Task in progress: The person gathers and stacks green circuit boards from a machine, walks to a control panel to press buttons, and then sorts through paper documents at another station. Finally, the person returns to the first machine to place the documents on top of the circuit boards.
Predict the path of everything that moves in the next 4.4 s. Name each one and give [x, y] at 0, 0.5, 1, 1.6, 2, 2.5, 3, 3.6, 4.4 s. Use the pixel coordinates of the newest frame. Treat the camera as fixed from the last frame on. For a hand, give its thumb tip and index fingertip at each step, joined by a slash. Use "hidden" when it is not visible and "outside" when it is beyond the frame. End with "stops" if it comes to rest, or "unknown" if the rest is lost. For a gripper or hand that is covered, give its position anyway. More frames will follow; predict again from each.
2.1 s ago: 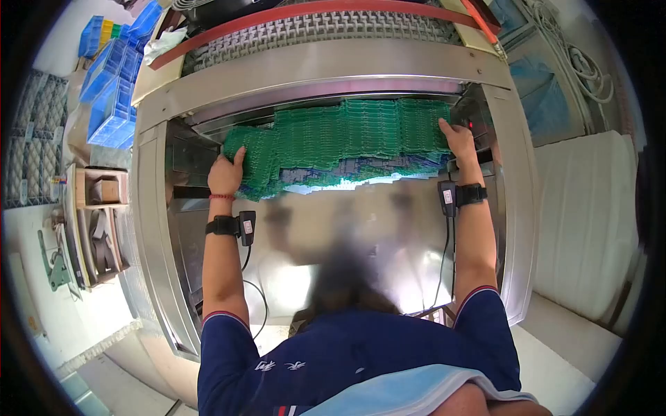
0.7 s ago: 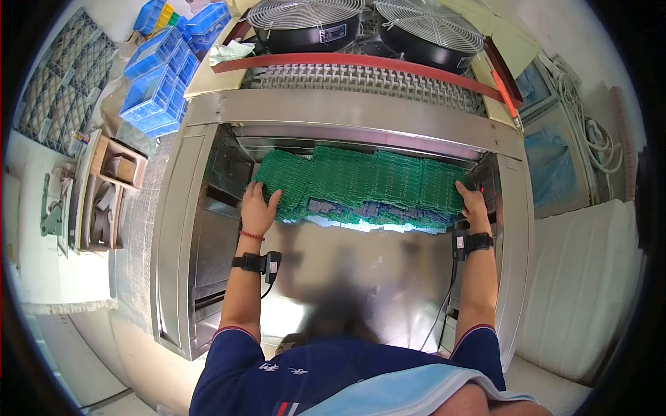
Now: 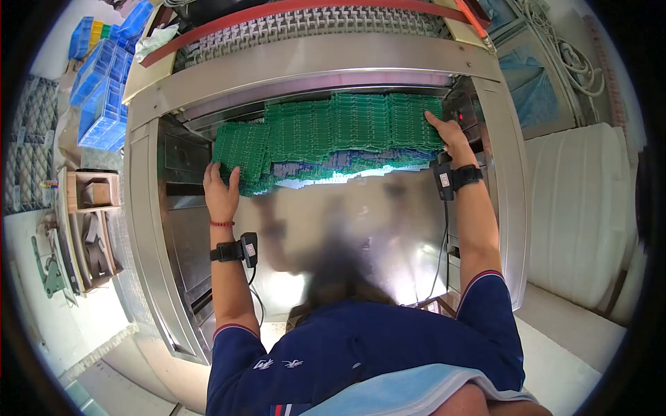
stack of green circuit boards: [415, 122] [415, 121] [416, 122] [417, 123] [415, 123] [418, 128] [421, 207] [376, 240] [392, 255]
right hand: [427, 114]/[433, 128] [425, 116]/[438, 129] [426, 114]/[435, 126] [425, 116]/[433, 129] [425, 117]/[429, 127] [427, 127]/[426, 126] [429, 216]/[445, 202] [383, 250]/[394, 231] [393, 265]/[394, 257]

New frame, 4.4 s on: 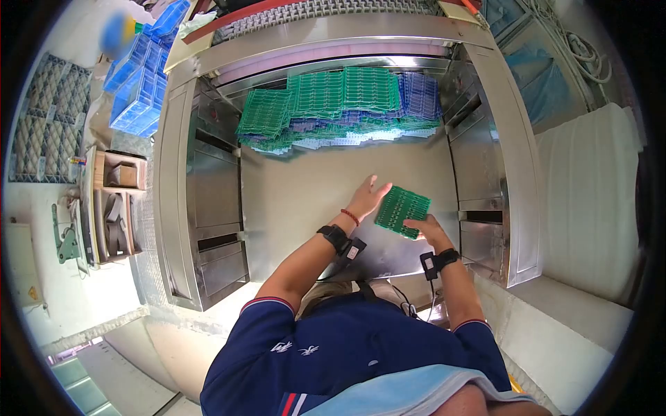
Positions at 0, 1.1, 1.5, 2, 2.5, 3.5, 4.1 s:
stack of green circuit boards: [371, 90] [370, 90] [372, 88] [393, 97] [361, 170] [352, 192] [412, 212]
left hand: [386, 181]/[376, 177] [319, 110]/[305, 95] [318, 109]/[304, 95] [320, 110]/[306, 96] [313, 127]/[299, 110] [330, 170]/[333, 166] [305, 139]/[297, 132]
right hand: [404, 222]/[406, 219] [368, 88]/[402, 93] [373, 79]/[386, 90] [399, 95]/[402, 95] [366, 181]/[373, 162] [355, 208]/[368, 195] [429, 215]/[444, 210]

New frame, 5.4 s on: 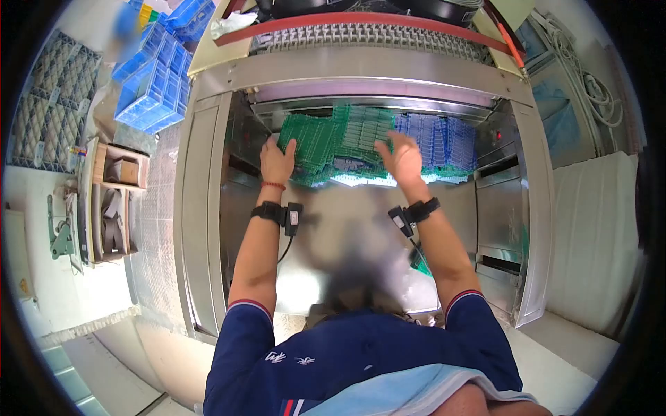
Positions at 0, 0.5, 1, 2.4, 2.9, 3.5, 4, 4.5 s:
stack of green circuit boards: [363, 133] [358, 135] [359, 135] [364, 229] [406, 252] [442, 266] [433, 285] [433, 285]
left hand: [294, 140]/[272, 136] [306, 130]/[283, 137] [310, 133]/[284, 137] [337, 211]/[343, 201] [395, 225]/[394, 215] [315, 355]/[321, 338] [193, 392]/[188, 383] [100, 363]/[96, 356]
right hand: [375, 150]/[388, 139] [351, 149]/[390, 140] [369, 131]/[376, 140] [370, 244]/[379, 223] [407, 272]/[416, 257] [466, 282]/[474, 284] [240, 399]/[234, 391] [165, 358]/[163, 351]

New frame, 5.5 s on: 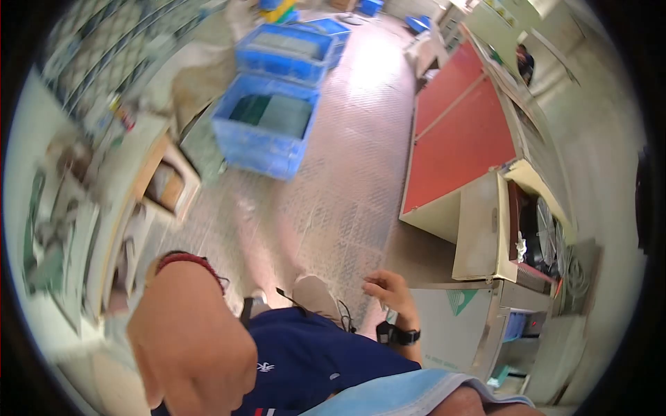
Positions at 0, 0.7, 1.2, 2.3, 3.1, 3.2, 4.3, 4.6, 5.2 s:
left hand: outside [377, 24]/[381, 28] [416, 9]/[419, 11] outside outside outside outside outside outside
right hand: [366, 286]/[366, 281] [417, 83]/[417, 83] [435, 50]/[434, 51] [439, 6]/[439, 6] outside outside outside stops

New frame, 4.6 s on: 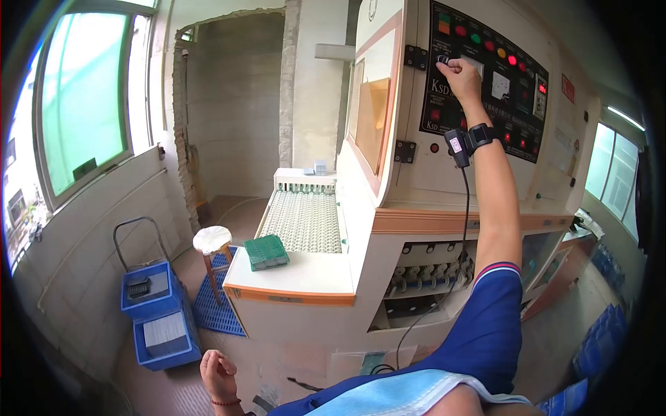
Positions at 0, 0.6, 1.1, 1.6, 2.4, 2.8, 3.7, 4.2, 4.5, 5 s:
small black control knob: [443, 60] [442, 60] [446, 59] [426, 87] stops
left hand: [212, 353]/[218, 358] [207, 344]/[212, 350] [203, 350]/[210, 353] [217, 348]/[222, 352] [423, 350]/[425, 355] [515, 323]/[515, 328] [582, 273]/[582, 277] [563, 271]/[563, 273] [564, 326]/[564, 325] outside/[534, 415]
right hand: [438, 64]/[448, 65] [444, 62]/[447, 58] [451, 64]/[460, 56] [469, 181]/[467, 176] [537, 367]/[534, 370] [577, 360]/[573, 364] [600, 325]/[597, 330] [568, 268]/[567, 271] [562, 286]/[561, 287] [529, 344]/[528, 345]

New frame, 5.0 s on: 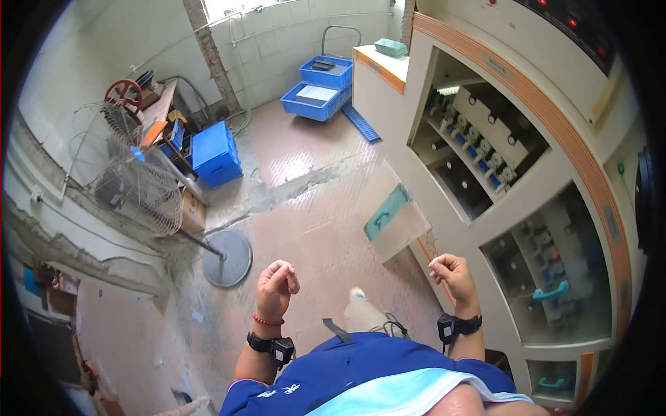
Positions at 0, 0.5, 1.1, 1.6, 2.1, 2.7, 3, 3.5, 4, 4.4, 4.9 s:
left hand: [284, 264]/[289, 271] [246, 102]/[248, 105] [287, 48]/[287, 50] [346, 40]/[349, 39] [354, 46]/[364, 43] [352, 49]/[362, 45] [352, 54]/[361, 50] [361, 45]/[368, 42] stops
right hand: [434, 264]/[432, 267] [367, 101]/[366, 104] [370, 66]/[369, 68] [387, 73]/[385, 74] [389, 62]/[387, 64] [394, 60]/[388, 62] [397, 44]/[399, 49] outside outside unknown

